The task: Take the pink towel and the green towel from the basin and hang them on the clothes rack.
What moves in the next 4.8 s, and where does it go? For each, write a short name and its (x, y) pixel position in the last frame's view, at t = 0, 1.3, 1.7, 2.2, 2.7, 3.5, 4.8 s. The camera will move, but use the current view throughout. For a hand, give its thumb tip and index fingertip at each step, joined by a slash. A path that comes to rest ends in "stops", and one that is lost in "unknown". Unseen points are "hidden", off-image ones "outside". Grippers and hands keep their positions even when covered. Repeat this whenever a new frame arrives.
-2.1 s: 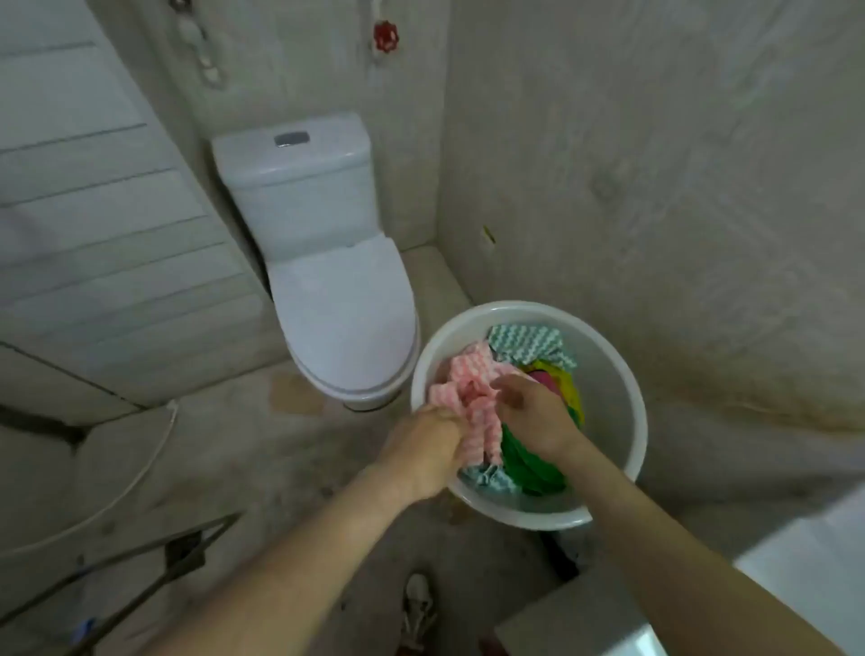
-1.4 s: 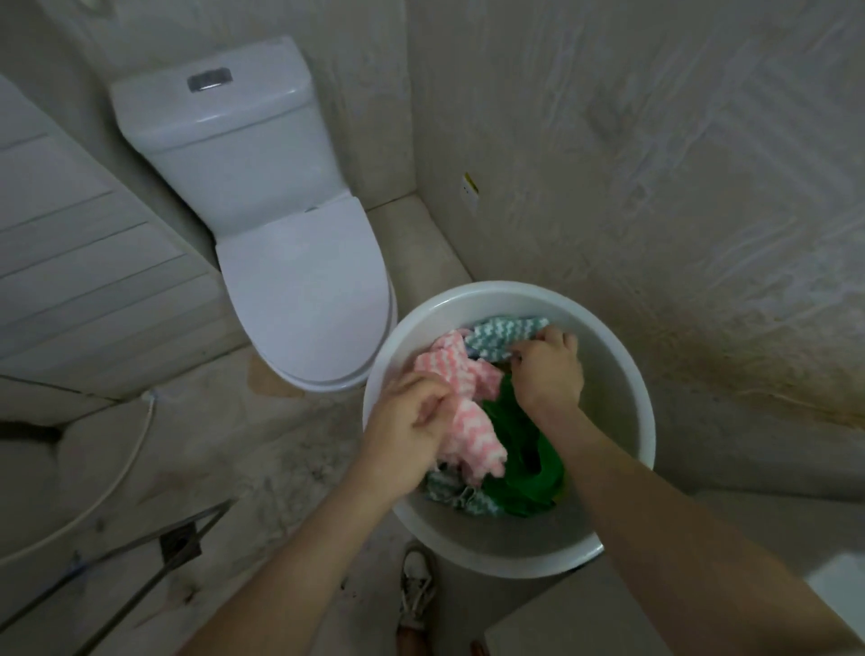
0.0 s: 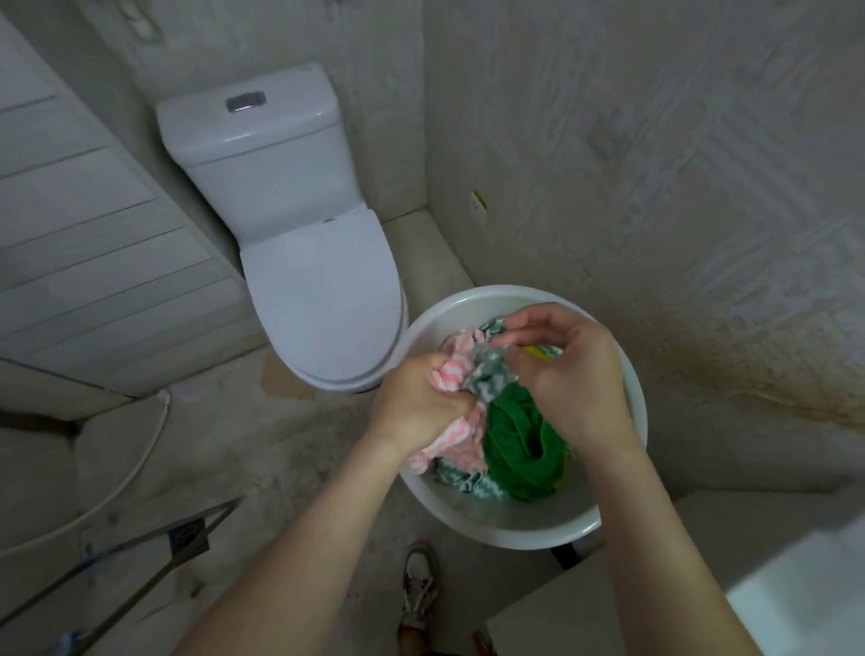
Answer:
pink and white zigzag towel: (449, 385) (51, 510) outside outside hidden outside outside
pink and white zigzag towel: (439, 436) outside outside outside hidden outside outside
green and white zigzag towel: (487, 371) (125, 513) outside hidden hidden hidden outside
left hand: (474, 398)/(471, 387) outside/(15, 447) outside unknown
right hand: (510, 349)/(506, 328) (137, 424)/(148, 389) outside unknown

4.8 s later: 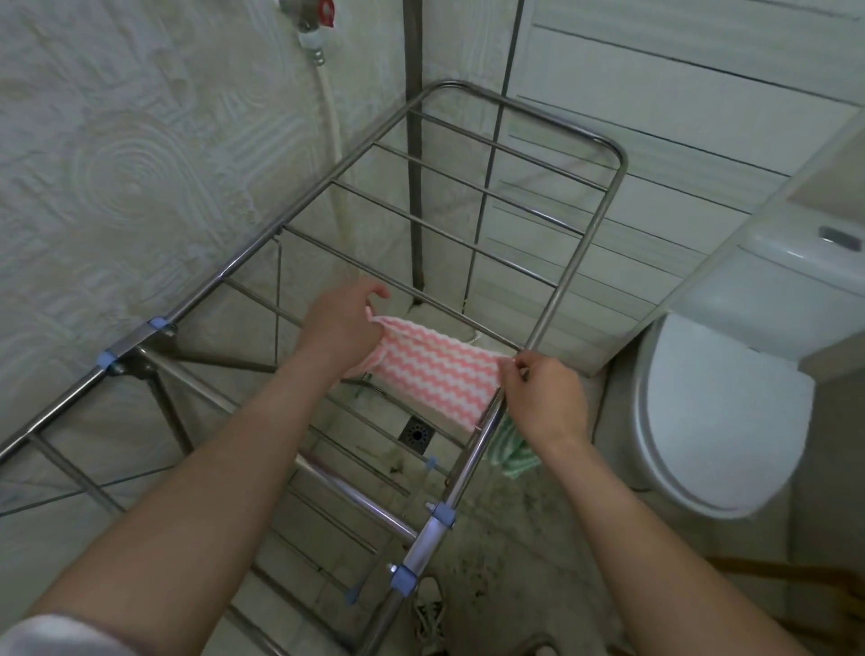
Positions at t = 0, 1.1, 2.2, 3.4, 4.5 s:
pink and white zigzag towel: (435, 372) (416, 401) (429, 410) stops
pink and white zigzag towel: (362, 363) (334, 402) (324, 459) (336, 482) (362, 515)
green and white zigzag towel: (514, 449) (501, 480) (431, 507) (422, 601) (449, 605)
left hand: (380, 322)/(388, 293) (361, 357)/(366, 342) (265, 434)/(272, 419) (299, 403)/(304, 397) (352, 474)/(349, 456)
right hand: (506, 353)/(505, 373) (457, 405)/(464, 406) (325, 461)/(353, 457) (394, 545)/(407, 561) (392, 513)/(419, 528)

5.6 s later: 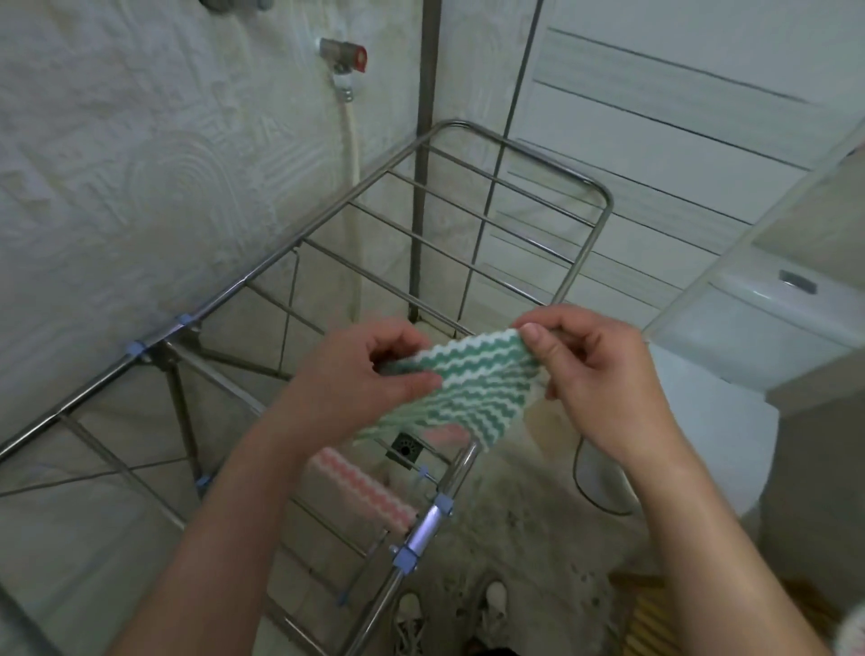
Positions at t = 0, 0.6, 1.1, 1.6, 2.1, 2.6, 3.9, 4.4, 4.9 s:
green and white zigzag towel: (466, 385) (423, 298) (469, 317) (458, 352) (469, 351) (475, 350) (456, 334) stops
left hand: (437, 379)/(435, 370) (380, 262)/(374, 254) (437, 279)/(428, 278) (442, 301)/(439, 285) (444, 325)/(439, 304) (455, 336)/(464, 313) outside outside outside
right hand: (522, 327)/(511, 332) (482, 313)/(482, 316) (522, 311)/(518, 304) (519, 314)/(515, 303) (505, 343)/(520, 361) (516, 347)/(502, 348) outside outside outside

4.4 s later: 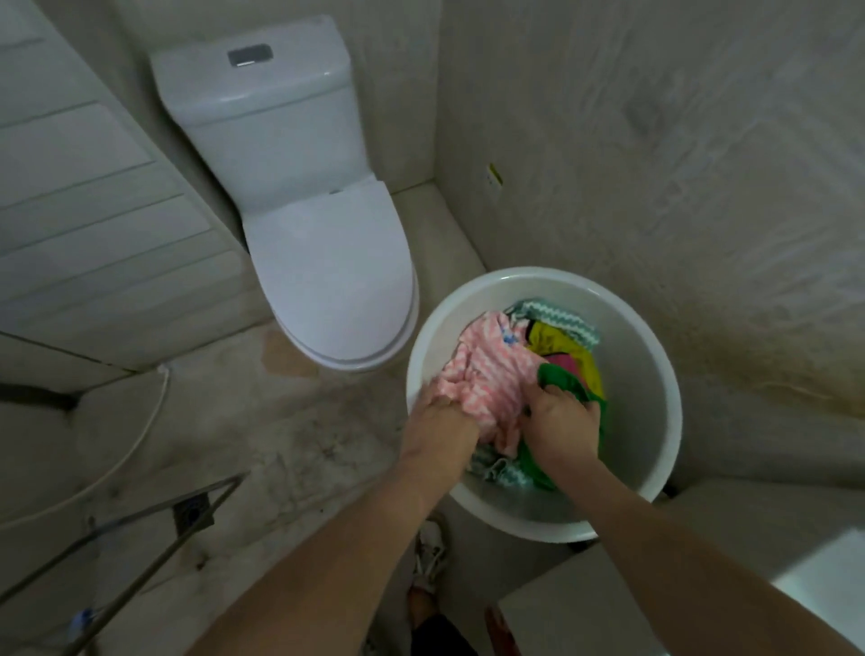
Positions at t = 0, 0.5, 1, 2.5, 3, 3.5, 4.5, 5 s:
green and white zigzag towel: hidden hidden hidden (62, 476) hidden hidden outside outside
pink and white zigzag towel: (487, 376) (490, 385) (515, 394) (301, 465) outside outside outside outside
pink and white zigzag towel: (487, 385) (504, 375) (524, 388) (321, 475) outside outside outside outside
left hand: (464, 421)/(470, 403) (446, 357)/(467, 351) (501, 326)/(510, 321) (92, 407)/(122, 395) outside outside outside outside
right hand: (532, 411)/(530, 393) (557, 338)/(545, 336) (534, 333)/(557, 380) (235, 319)/(261, 357) outside outside outside outside

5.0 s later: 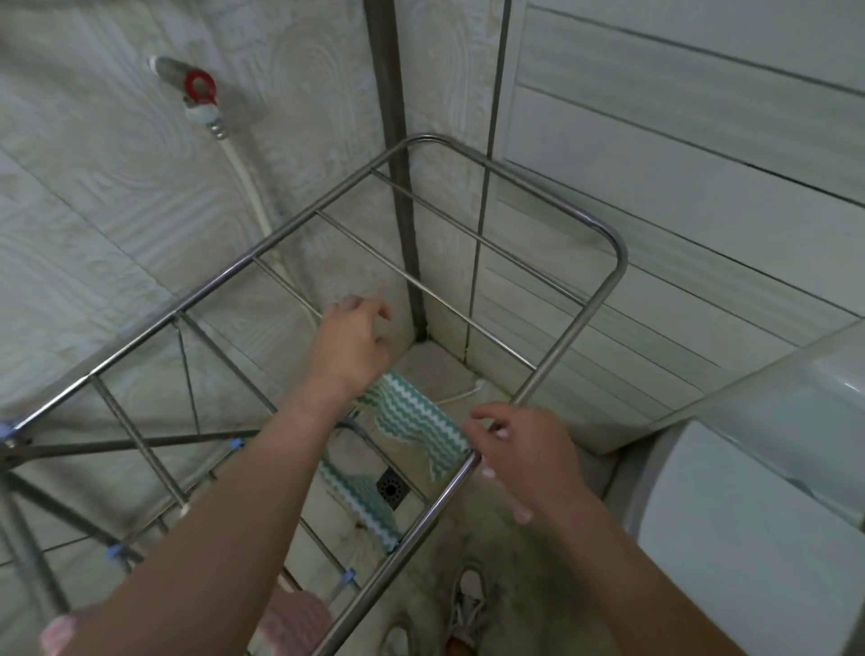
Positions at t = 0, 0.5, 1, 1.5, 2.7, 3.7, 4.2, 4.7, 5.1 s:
pink and white zigzag towel: (511, 498) (493, 506) (517, 508) (413, 632) (446, 316) (494, 330) (473, 322) stops
pink and white zigzag towel: (504, 508) (505, 513) (512, 514) (338, 510) (341, 344) (429, 332) (402, 355) (431, 278) (407, 333)
left hand: (382, 340)/(387, 317) (417, 392)/(410, 374) (542, 460)/(524, 450) (336, 418)/(351, 490) (368, 233)/(371, 246) (454, 258)/(445, 265) (440, 293)/(432, 282) (441, 279)/(435, 270) (427, 266)/(426, 271)
right hand: (465, 413)/(467, 406) (459, 427)/(455, 439) (517, 402)/(505, 427) (444, 484)/(415, 416) (520, 314)/(525, 307) (545, 293)/(543, 296) (505, 347)/(514, 351) (510, 345)/(516, 344) (508, 352)/(530, 348)

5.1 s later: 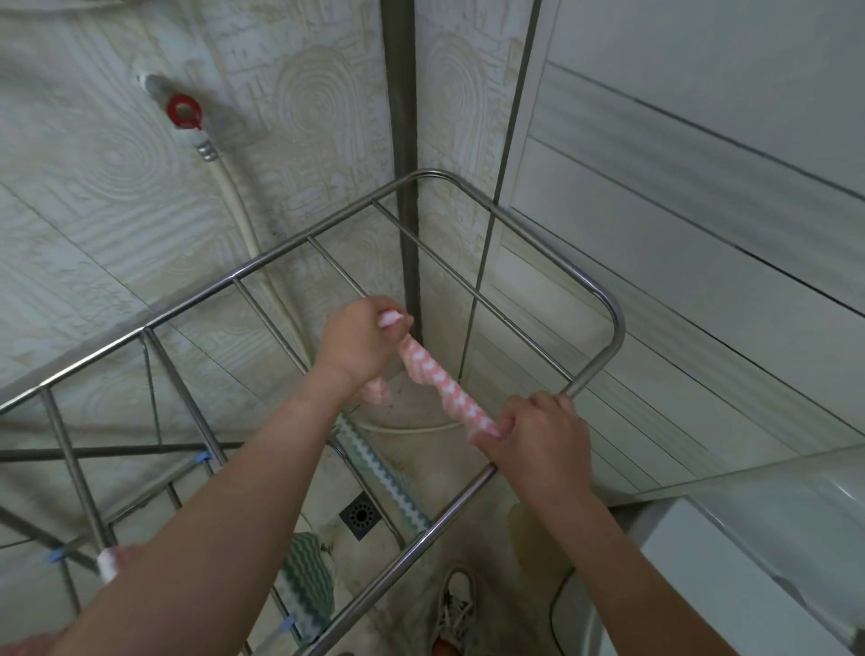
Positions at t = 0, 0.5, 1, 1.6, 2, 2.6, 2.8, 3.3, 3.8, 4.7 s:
pink and white zigzag towel: (374, 385) (405, 383) (385, 418) (379, 380) (334, 388) (180, 333) (228, 340) (297, 314) (267, 315) (278, 333)
left hand: (406, 317)/(405, 321) (396, 310)/(425, 321) (408, 360)/(425, 346) (357, 343)/(371, 357) (240, 367)/(247, 356) (72, 252)/(101, 250) (157, 270)/(174, 273) (280, 264)/(262, 232) (302, 349)/(257, 309) (271, 385)/(256, 353)
right hand: (478, 423)/(503, 420) (371, 392)/(385, 346) (434, 341)/(418, 355) (419, 350)/(429, 354) (390, 315)/(382, 311) (198, 330)/(195, 353) (255, 344)/(252, 344) (340, 322)/(345, 327) (293, 353)/(289, 358) (322, 409)/(336, 398)

